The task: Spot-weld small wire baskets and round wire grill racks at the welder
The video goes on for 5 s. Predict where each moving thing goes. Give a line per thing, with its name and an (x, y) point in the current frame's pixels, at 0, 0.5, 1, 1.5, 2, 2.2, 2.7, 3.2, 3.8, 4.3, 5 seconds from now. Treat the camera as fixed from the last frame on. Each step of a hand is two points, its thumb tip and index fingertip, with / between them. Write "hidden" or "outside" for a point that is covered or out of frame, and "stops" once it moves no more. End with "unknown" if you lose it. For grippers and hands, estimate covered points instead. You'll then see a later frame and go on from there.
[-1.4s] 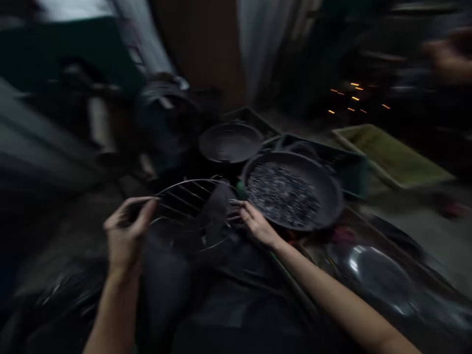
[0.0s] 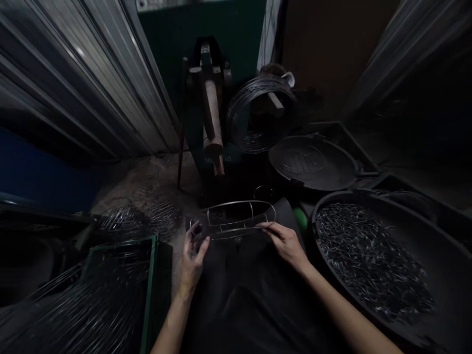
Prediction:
round wire grill rack: (232, 222) (210, 171) (196, 199) (195, 209) (204, 215) (205, 214) (206, 213) (201, 211) (200, 209) (191, 210) (194, 200)
left hand: (206, 240)/(197, 226) (174, 191)/(162, 174) (175, 198)/(188, 186) (201, 198)/(202, 186) (197, 197)/(206, 187) (199, 196)/(209, 187) (201, 194)/(213, 187) (198, 193)/(208, 183) (197, 192)/(209, 184) (191, 195)/(197, 193) (191, 187)/(196, 186)
right hand: (264, 232)/(256, 230) (260, 178)/(250, 173) (237, 219)/(233, 217) (228, 234)/(222, 231) (261, 183)/(256, 174) (235, 171)/(230, 159) (224, 168)/(225, 167) (221, 165)/(225, 165) (221, 165)/(224, 164) (230, 175)/(229, 171) (222, 163)/(226, 165)

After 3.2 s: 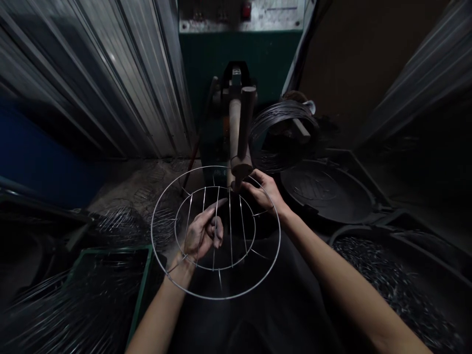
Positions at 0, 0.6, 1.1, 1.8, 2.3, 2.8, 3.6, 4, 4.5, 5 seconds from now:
round wire grill rack: (215, 230) (214, 227) (205, 228) (208, 216) (209, 222) (207, 216) (206, 220) (206, 216) (203, 212) (209, 222)
left hand: (215, 210)/(224, 199) (214, 209)/(225, 200) (209, 213)/(213, 209) (208, 203)/(212, 201) (212, 209)/(210, 213) (208, 205)/(207, 208) (210, 213)/(206, 213) (208, 207)/(206, 211) (217, 219)/(209, 208) (216, 214)/(230, 204)
right hand: (241, 182)/(245, 183) (241, 183)/(244, 181) (252, 195)/(249, 189) (243, 181)/(246, 182) (263, 207)/(258, 197) (249, 184)/(246, 183) (252, 200)/(248, 195) (245, 187)/(245, 186) (251, 188)/(249, 179) (259, 208)/(253, 202)

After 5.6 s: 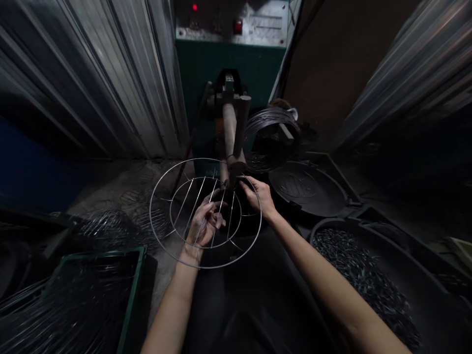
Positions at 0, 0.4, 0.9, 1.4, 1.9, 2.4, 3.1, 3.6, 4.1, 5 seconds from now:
round wire grill rack: (206, 212) (204, 212) (203, 216) (201, 202) (198, 201) (200, 204) (199, 201) (199, 201) (200, 198) (199, 195)
left hand: (214, 203)/(218, 189) (213, 203)/(217, 189) (213, 204)/(209, 188) (208, 192)/(203, 178) (209, 191)/(211, 183) (207, 187)/(210, 186) (208, 184)/(208, 188) (202, 184)/(200, 187) (200, 181)/(204, 183) (202, 177)/(206, 180)
right hand: (241, 182)/(236, 178) (238, 180)/(233, 177) (253, 203)/(243, 194) (241, 183)/(236, 179) (249, 198)/(246, 185) (244, 187)/(244, 187) (249, 195)/(246, 187) (243, 193)/(241, 189) (241, 184)/(245, 187) (239, 182)/(242, 185)

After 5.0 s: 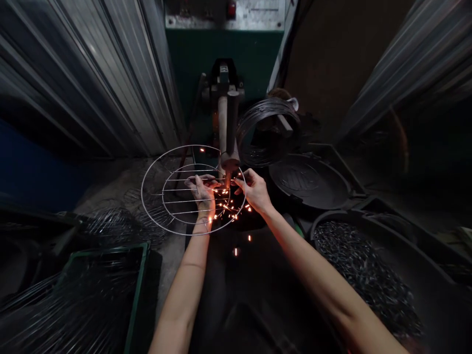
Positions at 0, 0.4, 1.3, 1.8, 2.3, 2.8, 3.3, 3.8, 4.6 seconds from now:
round wire grill rack: (195, 192) (197, 191) (200, 204) (200, 201) (192, 198) (194, 195) (195, 190) (191, 188) (199, 218)
left hand: (197, 174)/(202, 177) (202, 178)/(200, 181) (205, 188)/(203, 192) (200, 185)/(199, 190) (195, 183)/(197, 187) (196, 178)/(194, 182) (194, 175)/(193, 179) (195, 175)/(198, 177) (197, 204)/(197, 211)
right hand: (234, 177)/(239, 181) (244, 209)/(241, 202) (251, 213)/(247, 212) (248, 204)/(244, 204) (249, 204)/(245, 205) (241, 186)/(239, 189) (238, 180)/(236, 183) (252, 192)/(250, 187) (299, 250)/(292, 244)

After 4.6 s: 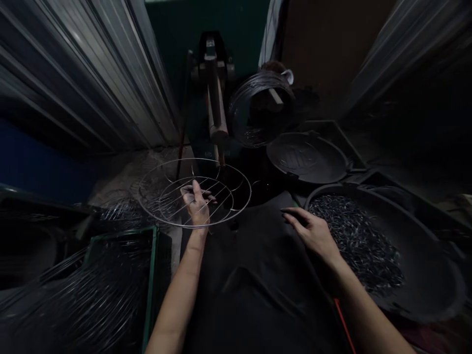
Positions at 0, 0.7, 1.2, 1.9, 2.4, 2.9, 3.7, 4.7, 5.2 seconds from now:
round wire grill rack: (195, 195) (208, 204) (216, 214) (226, 227) (224, 216) (233, 221) (239, 223) stops
thin wire ring: hidden hidden hidden hidden hidden hidden hidden (271, 109) (275, 162)
left hand: (192, 181)/(194, 189) (207, 187)/(202, 195) (215, 195)/(208, 202) (225, 205)/(217, 211) (225, 207)/(219, 211) (239, 221)/(242, 229) (249, 235)/(246, 237) unknown
right hand: (286, 215)/(281, 212) (280, 219)/(274, 215) (272, 219)/(267, 216) (258, 213)/(254, 214) (268, 210)/(270, 216) (282, 200)/(285, 209) (326, 196)/(327, 194) (299, 107)/(293, 104) (306, 164)/(295, 164)

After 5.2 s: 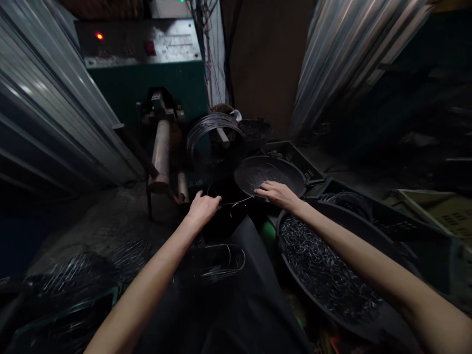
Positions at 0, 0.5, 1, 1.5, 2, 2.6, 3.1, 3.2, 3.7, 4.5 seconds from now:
round wire grill rack: (210, 264) (210, 264) (210, 264) (210, 264) (210, 264) (210, 264) (214, 276) (216, 281) (216, 276) (187, 226)
thin wire ring: (236, 194) (240, 186) (251, 192) (237, 274) (203, 285) (200, 263) (205, 265) (206, 268) (202, 265) (177, 219)
left hand: (219, 207)/(222, 201) (225, 195)/(221, 191) (236, 218)/(238, 214) (230, 339)/(235, 324) (188, 297)/(197, 274) (186, 268)/(192, 254) (193, 264)/(199, 257) (192, 273)/(200, 271) (185, 282)/(190, 276) (164, 226)/(171, 225)
right hand: (264, 192)/(255, 192) (271, 185)/(257, 184) (276, 180)/(268, 177) (257, 247)/(247, 233) (229, 294)/(217, 284) (219, 267)/(213, 265) (216, 255)/(210, 249) (217, 255)/(209, 249) (220, 258)/(209, 251) (191, 214)/(193, 213)

